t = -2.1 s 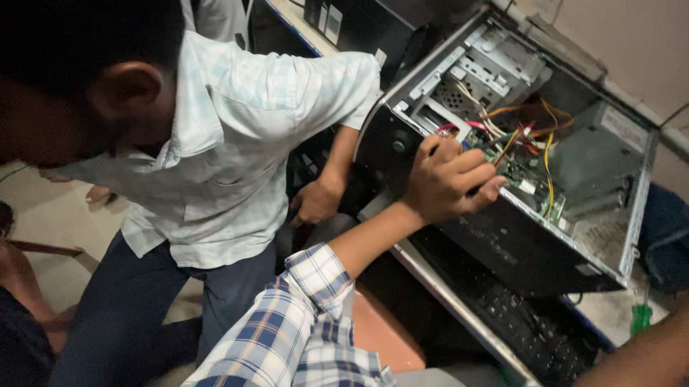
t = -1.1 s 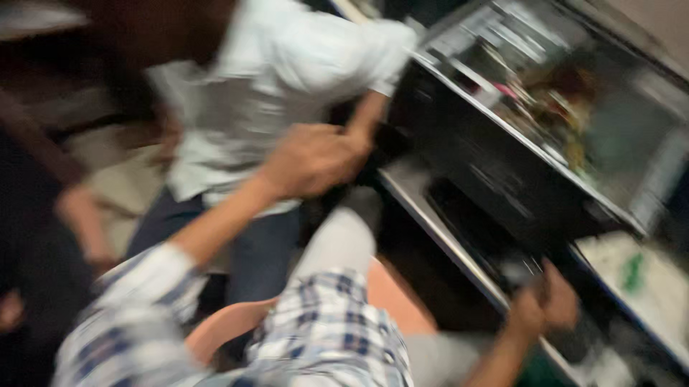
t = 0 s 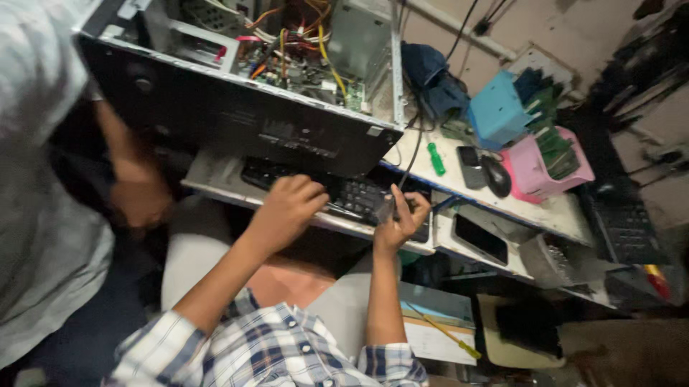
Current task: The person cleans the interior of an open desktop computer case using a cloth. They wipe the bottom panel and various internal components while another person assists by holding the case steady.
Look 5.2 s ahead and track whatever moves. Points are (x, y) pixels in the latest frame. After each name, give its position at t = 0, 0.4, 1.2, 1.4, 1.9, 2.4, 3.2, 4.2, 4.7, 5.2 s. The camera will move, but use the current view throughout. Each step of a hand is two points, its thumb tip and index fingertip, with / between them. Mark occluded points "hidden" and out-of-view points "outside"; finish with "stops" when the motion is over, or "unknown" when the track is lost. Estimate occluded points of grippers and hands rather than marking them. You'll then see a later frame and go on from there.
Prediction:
black power cable: (392, 202) (350, 204) (337, 205) (332, 211) (338, 199) (337, 185) (357, 173) (345, 185) (345, 185) (373, 203)
metal tweezers: (375, 193) hidden hidden hidden hidden hidden hidden (451, 201) (453, 179) (453, 168)
thin small brush: hidden (264, 194) (263, 207) (272, 216) (280, 213) (287, 206) (301, 196) hidden hidden hidden
left hand: (316, 211)/(322, 199) (285, 197)/(282, 189) (279, 209)/(277, 197) (287, 219)/(281, 207) (295, 215)/(287, 204) (295, 206)/(289, 195) (317, 203)/(330, 187) (314, 201)/(317, 187) stops
right hand: (388, 198)/(395, 186) (364, 200)/(363, 187) (359, 200)/(357, 186) (355, 200)/(352, 189) (353, 204)/(350, 186) (349, 204)/(344, 189) (344, 204)/(352, 190) (463, 211)/(460, 211) (442, 182)/(457, 177) (396, 191)/(398, 170)

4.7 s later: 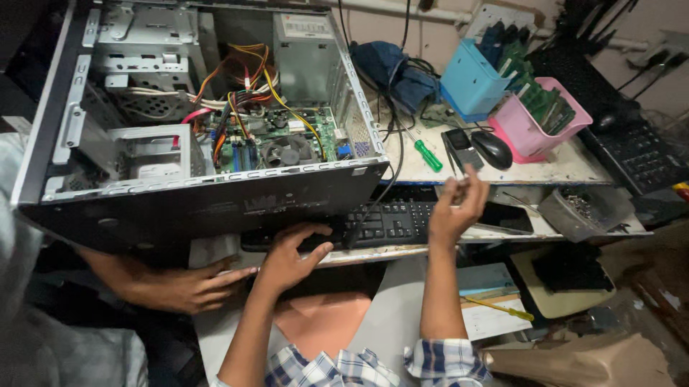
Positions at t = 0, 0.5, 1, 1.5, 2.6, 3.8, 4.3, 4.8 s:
open desktop computer case: (205, 124) (205, 124) (205, 124) (205, 124) (205, 124) (233, 132) (230, 127) (237, 119)
black power cable: (353, 224) (388, 225) (456, 232) stops
left hand: (328, 248)/(325, 233) (331, 248)/(328, 234) (323, 246)/(321, 233) (317, 243)/(319, 230) (298, 233)/(294, 226) (224, 176)/(213, 187) (159, 124)/(107, 103) (141, 132)/(74, 100)
right hand: (447, 179)/(461, 167) (405, 200)/(399, 180) (398, 192)/(399, 188) (377, 190)/(386, 170) (373, 187)/(380, 172) (332, 153)/(345, 172) (330, 154)/(347, 175) (313, 129)/(336, 111)

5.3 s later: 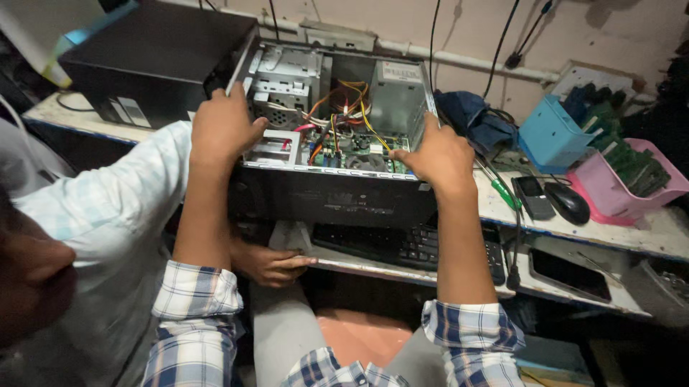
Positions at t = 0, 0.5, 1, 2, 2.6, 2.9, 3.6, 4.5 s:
open desktop computer case: (332, 131) (335, 130) (332, 135) (354, 125) (367, 111) (373, 98) (371, 132) (355, 138)
left hand: (264, 125)/(236, 95) (264, 96)/(235, 50) (241, 107)/(222, 84) (275, 82)/(262, 67) (291, 69)/(275, 41) (279, 69)/(261, 24) (269, 104)/(251, 48) (280, 98)/(263, 49)
right hand: (392, 157)/(431, 116) (401, 151)/(428, 122) (439, 167)/(437, 132) (458, 144)/(462, 129) (461, 129)/(471, 123) (473, 144)/(482, 127) (473, 190)/(489, 160) (479, 191)/(479, 181)

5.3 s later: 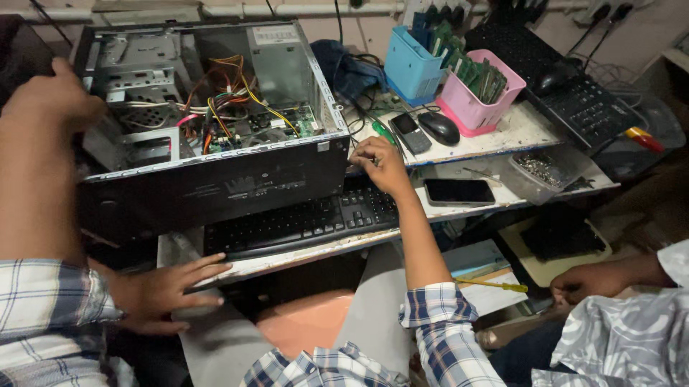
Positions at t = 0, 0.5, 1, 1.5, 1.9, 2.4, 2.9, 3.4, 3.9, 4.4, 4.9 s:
open desktop computer case: (210, 129) (214, 124) (223, 119) (224, 116) (222, 123) (225, 113) (217, 120) (224, 83) (218, 89) (219, 93) (214, 100)
cable with blue VGA plug: (361, 163) (365, 157) (374, 138) (375, 132) (373, 123) (387, 105) (367, 126) (348, 145) stops
left hand: (98, 110)/(57, 62) (94, 107)/(55, 61) (105, 103)/(61, 56) (108, 104)/(60, 58) (106, 108)/(59, 58) (108, 100)/(59, 69) (110, 107)/(71, 77) (122, 72)/(102, 56) (122, 96)/(79, 64) (112, 96)/(82, 73) (113, 109)/(49, 72)
right hand: (358, 158)/(358, 156) (352, 169)/(353, 158) (369, 144)/(369, 133) (359, 141)/(351, 129) (371, 129)/(369, 123) (357, 97)/(359, 91) (314, 84)/(318, 74) (309, 67)/(320, 48) (319, 64)/(323, 58) (317, 72)/(310, 51) (325, 90)/(313, 40)

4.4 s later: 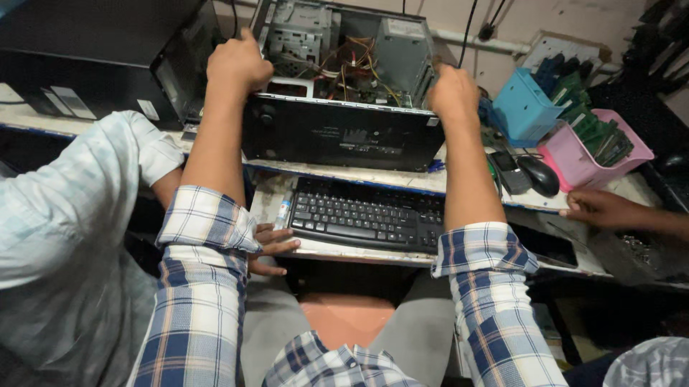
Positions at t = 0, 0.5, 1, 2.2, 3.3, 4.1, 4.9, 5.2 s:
open desktop computer case: (344, 88) (347, 94) (353, 98) (364, 64) (352, 90) (358, 76) (353, 100) (353, 100)
left hand: (259, 67)/(242, 42) (262, 78)/(230, 34) (258, 103)/(214, 55) (261, 112)/(223, 76) (267, 106)/(235, 87) (270, 108)/(234, 89) (230, 104)/(240, 104) (229, 105)/(239, 107)
right hand: (438, 92)/(438, 70) (447, 109)/(455, 61) (457, 126)/(480, 85) (452, 147)/(479, 119) (432, 135)/(464, 108) (377, 143)/(396, 110) (369, 141)/(375, 132) (370, 141)/(387, 113)

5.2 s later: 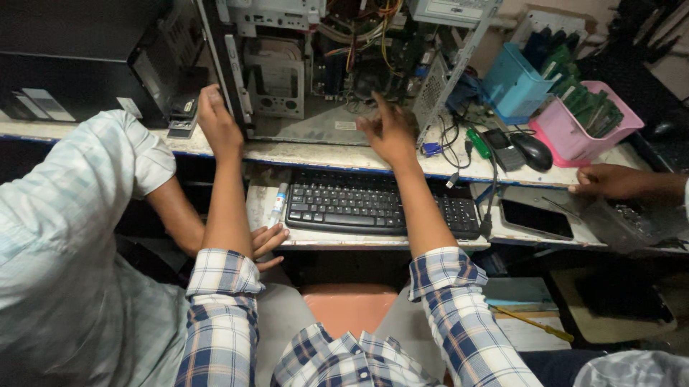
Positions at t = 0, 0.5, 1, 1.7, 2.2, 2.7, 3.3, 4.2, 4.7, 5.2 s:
blue cloth: (464, 91) (464, 91) (464, 91) (464, 91) (464, 91) (464, 91) (464, 91) (464, 91) (480, 89) (452, 113)
left hand: (212, 89)/(223, 91) (215, 94)/(223, 91) (215, 91)/(223, 93) (212, 98)/(227, 90) (216, 106)/(227, 98) unknown
right hand: (360, 122)/(377, 93) (362, 123)/(372, 103) (358, 125)/(376, 92) (362, 124)/(376, 96) (362, 124)/(387, 87) (359, 123)/(378, 88) (359, 122)/(387, 81) (447, 112)/(432, 121) (467, 96)/(484, 91) (443, 105)/(445, 108)

